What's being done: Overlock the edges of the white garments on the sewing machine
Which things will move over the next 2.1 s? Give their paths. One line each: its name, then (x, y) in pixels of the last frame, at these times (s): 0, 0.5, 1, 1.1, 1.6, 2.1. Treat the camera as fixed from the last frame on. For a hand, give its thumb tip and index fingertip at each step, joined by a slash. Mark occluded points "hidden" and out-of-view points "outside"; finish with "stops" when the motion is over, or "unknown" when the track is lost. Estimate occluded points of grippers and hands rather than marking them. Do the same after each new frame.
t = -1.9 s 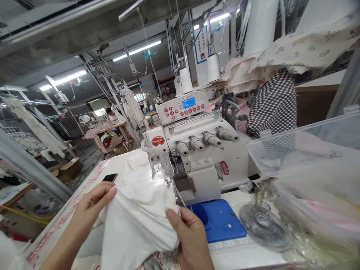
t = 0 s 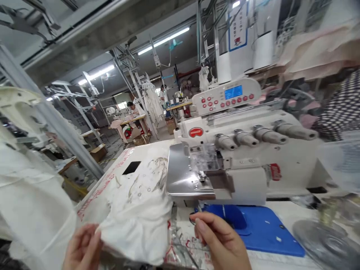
white garment with patterned lining: (138, 208) (137, 219) (132, 215) (130, 220) (129, 224) (120, 230)
left hand: (101, 232)/(99, 228) (108, 190)/(112, 185) (107, 173)/(106, 174) (91, 190)/(91, 190) (76, 234)/(75, 229) (107, 179)/(109, 181)

